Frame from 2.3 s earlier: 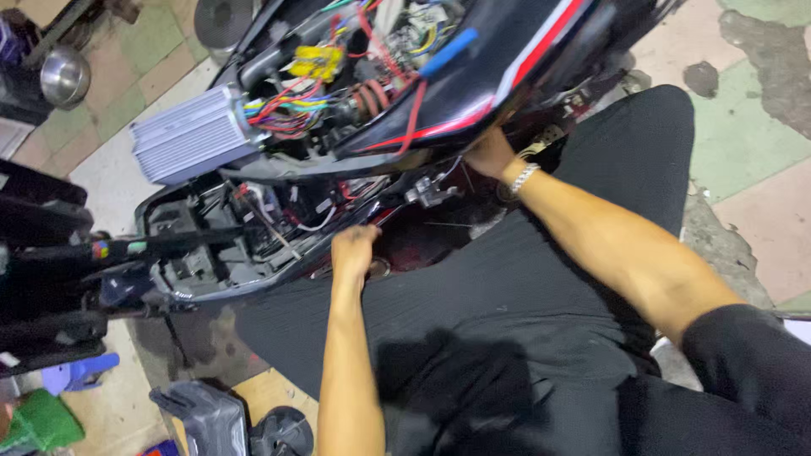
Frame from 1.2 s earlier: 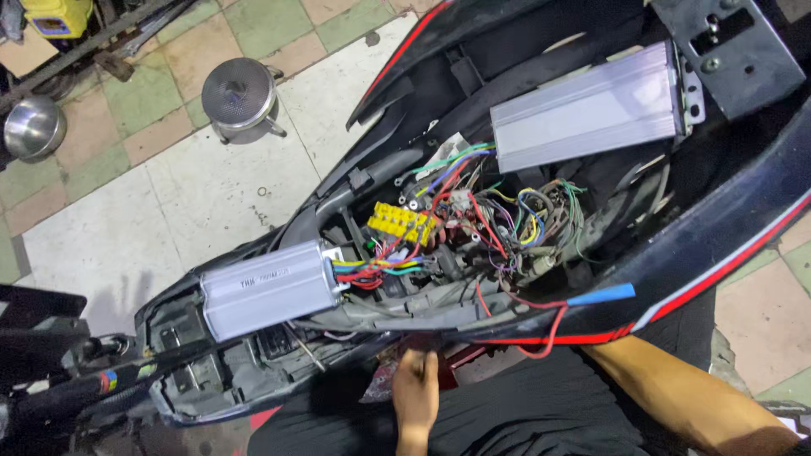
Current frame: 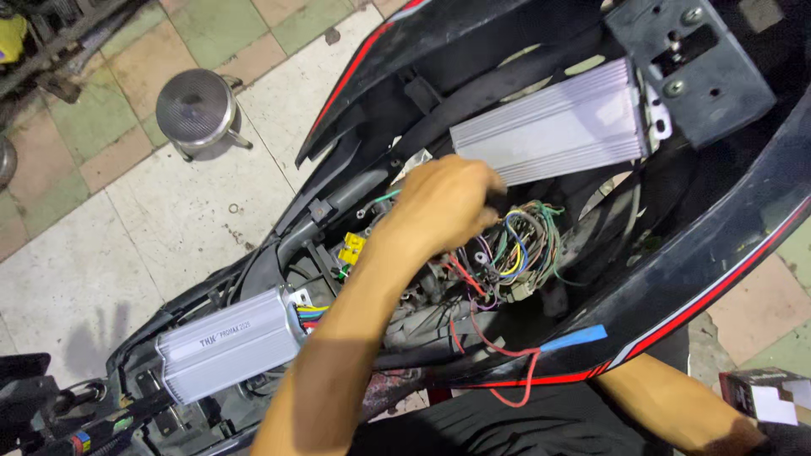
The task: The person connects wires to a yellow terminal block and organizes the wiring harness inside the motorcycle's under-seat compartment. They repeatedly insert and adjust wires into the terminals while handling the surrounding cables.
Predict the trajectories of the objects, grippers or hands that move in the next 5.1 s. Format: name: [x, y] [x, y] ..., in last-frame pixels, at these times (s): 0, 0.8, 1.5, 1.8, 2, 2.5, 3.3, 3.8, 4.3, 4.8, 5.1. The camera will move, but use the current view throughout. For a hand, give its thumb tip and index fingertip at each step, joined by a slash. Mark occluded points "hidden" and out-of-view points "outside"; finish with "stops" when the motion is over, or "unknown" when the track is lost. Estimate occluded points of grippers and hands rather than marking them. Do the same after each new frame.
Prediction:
tangled wiring harness: [509, 251] [496, 252] [521, 262] [531, 268] [530, 268] [514, 274] [519, 269] [521, 268] [522, 278] [522, 272] [519, 266]
left hand: [489, 217]/[497, 193] [486, 196]/[484, 183] [510, 182]/[488, 205] [515, 214]/[492, 199] [502, 227]/[476, 216] [468, 217]/[451, 217] [449, 242]/[443, 242] [443, 237]/[440, 237] [459, 230]/[446, 223] [454, 195]/[445, 206] [388, 220]/[371, 243]
right hand: [517, 323]/[506, 315] [573, 249]/[517, 243] [527, 235]/[537, 217] [506, 234]/[502, 216] [496, 236]/[488, 217] [490, 241]/[503, 229] [494, 219]/[468, 178] [486, 237]/[479, 223] [489, 246]/[477, 231] [474, 223]/[463, 204] [479, 224]/[468, 202]

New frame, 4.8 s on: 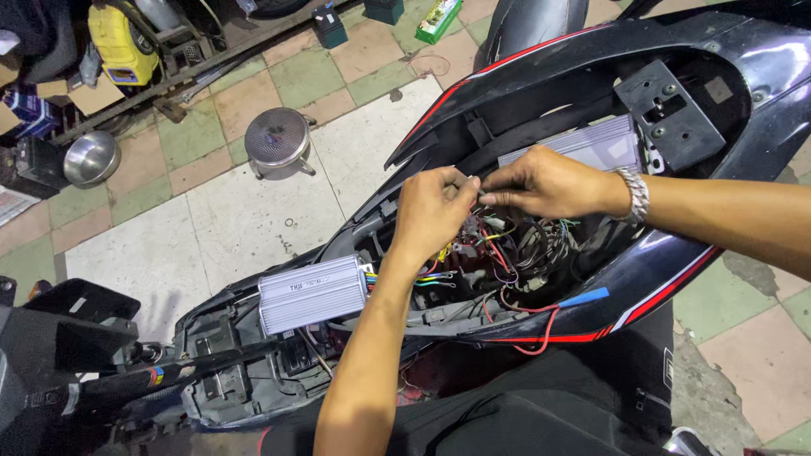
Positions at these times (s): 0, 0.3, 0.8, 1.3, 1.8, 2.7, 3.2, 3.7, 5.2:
yellow terminal block: [418, 232] [418, 232] [433, 248] [415, 243] [402, 233] [400, 228] [399, 228] [402, 229] [391, 244]
yellow, blue, green and red controller wires: [428, 279] [428, 279] [428, 279] [428, 279] [428, 279] [388, 272] [381, 265] [379, 262] [389, 278]
left hand: [478, 178]/[469, 190] [418, 208]/[399, 228] [417, 224]/[404, 236] [421, 207]/[420, 230] [422, 212]/[420, 228] [396, 277]/[401, 269] [393, 252]/[394, 250] [391, 230]/[374, 242] [402, 276]/[406, 255]
right hand: [488, 206]/[481, 195] [492, 207]/[485, 195] [485, 208]/[489, 219] [473, 224]/[469, 228] [439, 243]/[438, 240] [444, 247]/[440, 249] [446, 250]/[440, 252] [447, 247]/[444, 251] [441, 268]/[439, 271]

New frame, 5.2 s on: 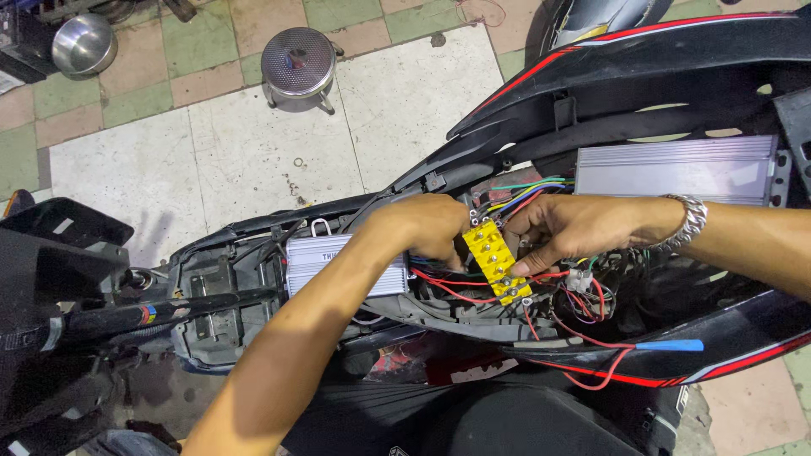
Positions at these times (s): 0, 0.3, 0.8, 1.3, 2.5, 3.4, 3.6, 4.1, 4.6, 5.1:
yellow terminal block: [497, 262] [502, 255] [500, 244] [501, 246] [496, 234] [500, 235] [508, 238] [515, 243] [518, 252] [507, 261]
tangled wiring harness: [593, 281] [593, 281] [593, 281] [593, 281] [611, 261] [606, 265] [608, 273] [614, 286] [612, 290] [603, 291]
yellow, blue, green and red controller wires: [444, 276] [448, 272] [478, 292] [485, 294] [497, 287] stops
left hand: [454, 273]/[459, 248] [456, 259]/[436, 244] [486, 265]/[470, 264] [492, 270]/[468, 276] [493, 249]/[485, 251] [497, 247]/[493, 247] [505, 249]/[496, 248] [509, 254]/[495, 254] [508, 270]/[503, 264] [499, 279]/[497, 274]
right hand: [515, 280]/[508, 279] [520, 276]/[517, 277] [520, 260]/[512, 263] [522, 265]/[521, 265] [611, 234]/[603, 226] [603, 248]/[599, 248] [582, 247]/[571, 244] [554, 266]/[542, 261] [539, 274]/[540, 266] [528, 277]/[514, 272]

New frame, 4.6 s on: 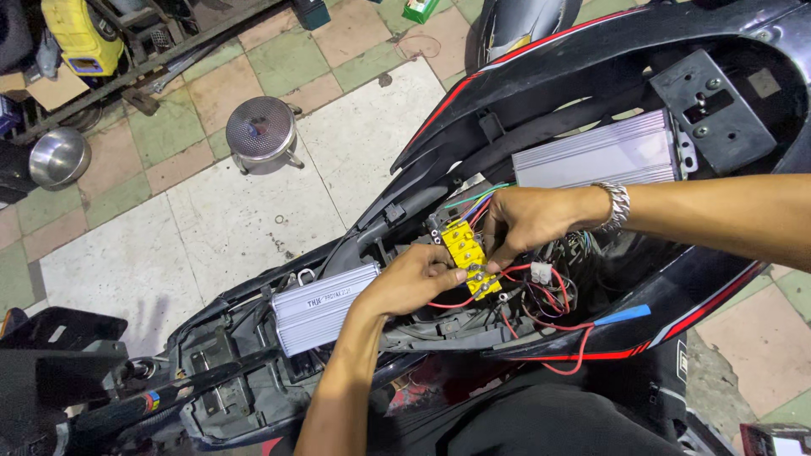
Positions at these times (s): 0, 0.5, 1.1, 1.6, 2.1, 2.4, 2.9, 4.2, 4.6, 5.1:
yellow terminal block: [470, 258] [460, 269] [462, 279] [457, 270] [458, 273] [460, 271] stops
tangled wiring harness: [554, 274] [542, 276] [535, 279] stops
yellow, blue, green and red controller wires: [447, 303] [447, 303] [447, 303] [447, 303] [447, 303] [447, 303] [434, 293] stops
left hand: [464, 277]/[462, 273] [456, 288]/[457, 283] [453, 300]/[455, 297] [403, 283]/[396, 283] [404, 293]/[419, 280] [414, 284]/[418, 289] [462, 279]/[458, 267] stops
right hand: [490, 274]/[492, 266] [479, 279]/[470, 277] [475, 290]/[458, 283] [468, 275]/[444, 265] [470, 276]/[449, 264] [471, 273]/[444, 259] [473, 276]/[442, 263] [475, 277]/[451, 270] stops

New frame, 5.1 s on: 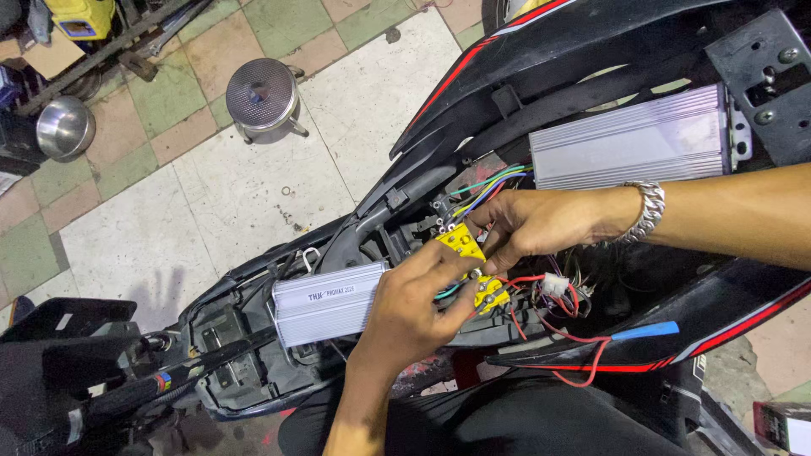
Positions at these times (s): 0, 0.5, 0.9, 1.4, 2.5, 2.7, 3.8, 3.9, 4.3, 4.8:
yellow terminal block: [474, 267] [473, 268] [469, 258] [473, 249] [502, 247] [502, 249] [496, 250] stops
yellow, blue, green and red controller wires: [447, 291] [446, 300] hidden hidden [438, 265] stops
left hand: [476, 288]/[472, 268] [474, 285]/[470, 269] [476, 272]/[463, 257] [475, 267]/[468, 253] [505, 267]/[490, 273] [509, 279]/[501, 272] [493, 281]/[480, 273] [493, 282]/[484, 276] stops
right hand: [489, 276]/[457, 264] [488, 277]/[463, 265] [485, 266]/[468, 252] [489, 256]/[467, 242] [512, 274]/[510, 249] [518, 277]/[515, 254] [512, 273]/[504, 244] [511, 271]/[502, 239] [508, 274]/[505, 245] [509, 275]/[502, 246]

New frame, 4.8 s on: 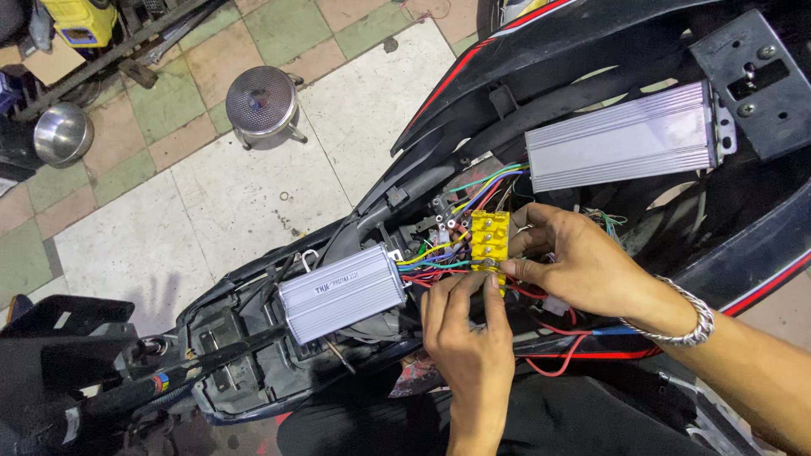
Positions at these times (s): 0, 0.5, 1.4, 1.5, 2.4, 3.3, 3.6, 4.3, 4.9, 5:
tangled wiring harness: [604, 225] [604, 225] [604, 225] [604, 225] [604, 225] [568, 252] [569, 245] [570, 244] [571, 253] [572, 254]
left hand: [489, 279]/[479, 274] [488, 282]/[480, 277] [486, 298]/[477, 291] [490, 296]/[479, 293] [483, 247]/[472, 244] [478, 249]/[472, 249] [472, 237]/[466, 238] [431, 215]/[435, 216] [455, 259]/[454, 247] [450, 261]/[450, 250]
right hand: [505, 269]/[498, 241] [505, 274]/[494, 244] [508, 270]/[497, 246] [507, 270]/[499, 244] [524, 231]/[508, 200] [522, 246]/[512, 243] [524, 225]/[526, 224] [514, 199]/[517, 198] [519, 238]/[528, 236] [524, 242]/[531, 241]

